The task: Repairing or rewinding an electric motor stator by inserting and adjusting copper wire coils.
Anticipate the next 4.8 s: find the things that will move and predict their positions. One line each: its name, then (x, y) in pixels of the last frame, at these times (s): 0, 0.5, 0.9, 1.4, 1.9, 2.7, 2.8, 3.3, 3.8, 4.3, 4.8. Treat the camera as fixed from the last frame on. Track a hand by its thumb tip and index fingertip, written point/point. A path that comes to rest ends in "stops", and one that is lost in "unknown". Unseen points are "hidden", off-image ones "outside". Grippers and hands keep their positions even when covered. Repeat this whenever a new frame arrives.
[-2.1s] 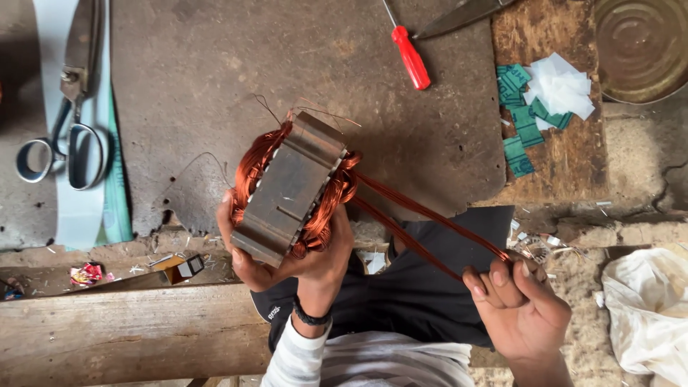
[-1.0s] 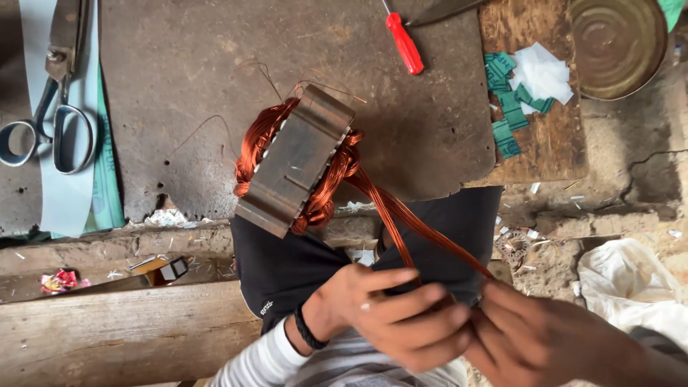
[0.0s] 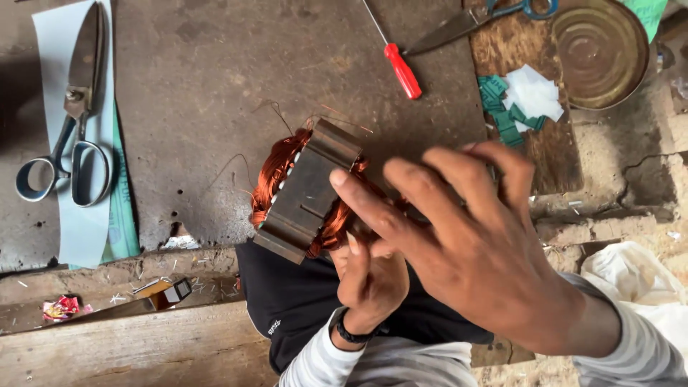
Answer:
motor stator with copper windings: (308, 191) (308, 181) (319, 193) (339, 185) (350, 188) (345, 188) (337, 189) (326, 195) (334, 194) (325, 196) (324, 189)
copper wire coil loop: (402, 202) (410, 181) (419, 173) (434, 167) (438, 167) (425, 181) (423, 182) (415, 168) (420, 170) (422, 177) (417, 175)
left hand: (355, 243)/(380, 217) (299, 264)/(210, 249) (314, 272)/(230, 170) (332, 200)/(252, 159) (232, 191)/(250, 185) (296, 224)/(303, 226) (295, 225)/(306, 228) (288, 231)/(294, 229) (303, 206)/(317, 194) (286, 203)/(295, 188) (290, 195)/(298, 179)
right hand: (372, 242)/(345, 185) (367, 216)/(350, 149) (382, 204)/(360, 145) (411, 200)/(394, 132) (414, 175)/(388, 133) (410, 159)/(369, 141) (415, 187)/(406, 172) (417, 196)/(427, 202) (406, 198)/(410, 190) (406, 185)/(407, 185) (398, 193)/(394, 185)

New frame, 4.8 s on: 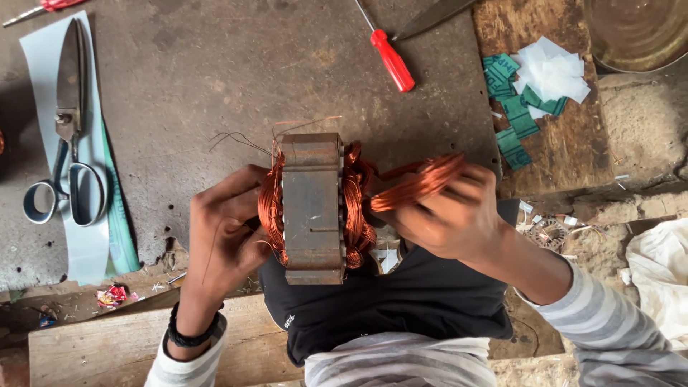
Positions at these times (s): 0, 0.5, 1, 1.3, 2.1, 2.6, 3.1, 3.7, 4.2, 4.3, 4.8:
copper wire coil loop: (415, 183) (419, 185) (419, 187) (421, 185) (420, 184) (432, 184) (430, 201) stops
small white insulation paper piece: hidden hidden hidden hidden hidden hidden hidden (564, 195) (433, 244) (393, 230) hidden
left hand: (273, 223)/(279, 206) (262, 234)/(285, 194) (264, 233)/(285, 205) (271, 242)/(286, 208) (281, 236)/(292, 213) (289, 236)/(300, 210) (271, 245)/(293, 223) (323, 269)/(319, 214) (309, 266)/(309, 215) (308, 264)/(304, 218) (310, 266)/(310, 212)
right hand: (393, 206)/(386, 200) (391, 217)/(391, 208) (384, 220)/(388, 214) (387, 215)/(387, 210) (385, 223)/(386, 217) (385, 196)/(379, 175) (579, 135)/(597, 103) (583, 192)/(576, 179) (470, 238)/(456, 230) (426, 236)/(415, 227) (390, 238)/(392, 227)

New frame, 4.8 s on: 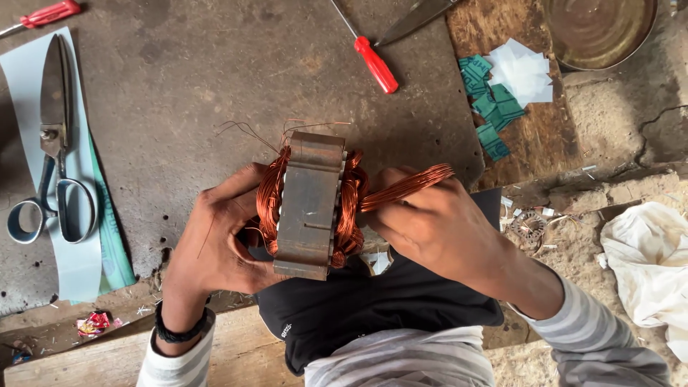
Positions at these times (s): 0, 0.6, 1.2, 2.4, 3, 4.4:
motor stator with copper windings: (310, 205) (313, 206) (321, 207) (318, 171) (317, 176) (318, 182)
copper wire coil loop: (406, 187) (406, 187) (408, 186) (423, 172) (405, 249) (413, 276)
left hand: (301, 260)/(297, 207) (303, 264)/(300, 213) (306, 265)/(307, 216) (280, 200)/(298, 199) (265, 190)/(283, 201) (269, 188)/(319, 126)
right hand: (376, 226)/(377, 215) (376, 220)/(378, 219) (392, 220)/(381, 215) (352, 202)/(351, 207) (387, 187)/(387, 148) (373, 211)/(373, 207)

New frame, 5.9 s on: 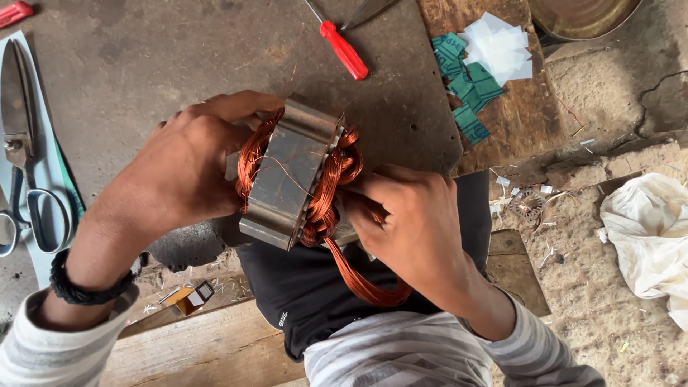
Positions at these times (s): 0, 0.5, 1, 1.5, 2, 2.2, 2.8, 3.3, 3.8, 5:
motor stator with copper windings: (290, 174) (291, 174) (291, 176) (295, 172) (295, 179) (296, 176) (294, 174) (294, 179) (289, 177) (266, 198)
copper wire coil loop: (371, 267) (373, 265) (374, 268) (374, 267) (375, 268) (373, 268) (370, 267) (376, 263) (376, 263) (392, 213)
left hand: (232, 191)/(249, 172) (231, 177)/(252, 166) (236, 192)/(259, 160) (239, 193)/(257, 170) (242, 196)/(265, 168) (240, 189)/(268, 166) (246, 193)/(273, 162) (236, 193)/(262, 164) (251, 192)/(273, 166) (263, 208)/(250, 169)
right hand: (345, 198)/(344, 191) (354, 196)/(351, 193) (348, 229)/(347, 216) (343, 238)/(348, 213) (346, 230)/(346, 220) (335, 235)/(341, 223) (334, 233)/(336, 218) (367, 209)/(379, 194) (340, 204)/(354, 194) (274, 283)/(273, 226)

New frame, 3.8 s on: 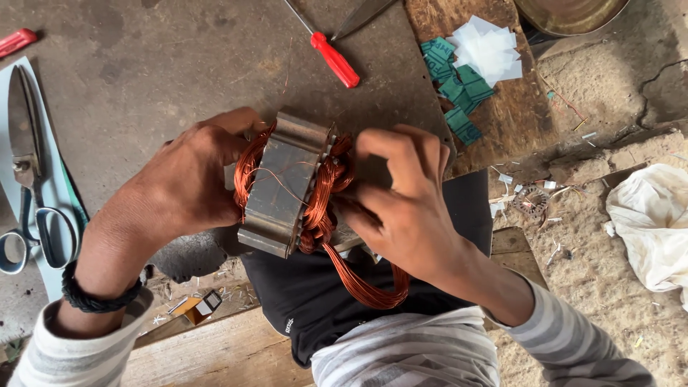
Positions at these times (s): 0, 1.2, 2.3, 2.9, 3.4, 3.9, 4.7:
motor stator with copper windings: (286, 185) (261, 207) (277, 200) stops
copper wire coil loop: (368, 269) (381, 218) (365, 158) (347, 167) (370, 158) (374, 157) (366, 156)
left hand: (249, 202)/(269, 175) (259, 217)/(246, 179) (248, 208)/(245, 185) (256, 208)/(246, 188) (257, 203)/(244, 185) (257, 204)/(246, 185) (259, 204)/(245, 191)
right hand: (335, 210)/(348, 200) (268, 290)/(266, 234) (349, 118)/(386, 154) (330, 140)/(332, 141) (400, 108)/(376, 117) (404, 119)/(394, 118) (405, 148)/(400, 93)

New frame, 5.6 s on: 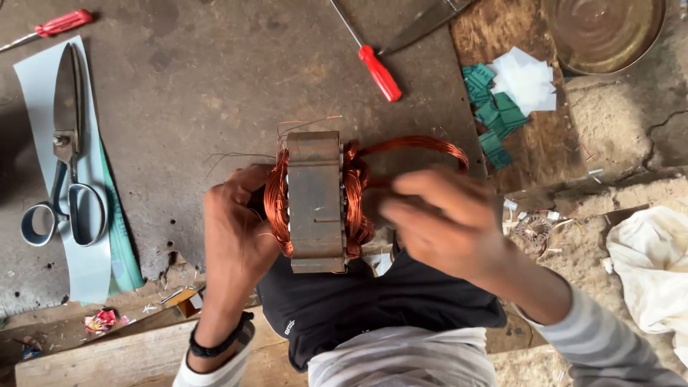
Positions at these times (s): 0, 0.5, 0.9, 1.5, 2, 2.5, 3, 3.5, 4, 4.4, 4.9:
left hand: (292, 197)/(287, 183) (284, 205)/(278, 192) (289, 194)/(280, 197) (294, 188)/(284, 193) (294, 190)/(285, 187) (292, 193)/(283, 195) (294, 191)/(285, 189) stops
right hand: (394, 195)/(392, 194) (386, 208)/(381, 205) (410, 190)/(402, 139) (480, 193)/(519, 155) (491, 176)/(539, 141) (513, 177)/(538, 142) (487, 191)/(506, 170) (498, 166)/(504, 136) (514, 140)/(533, 111) (482, 136)/(486, 116) (473, 152)/(467, 119)

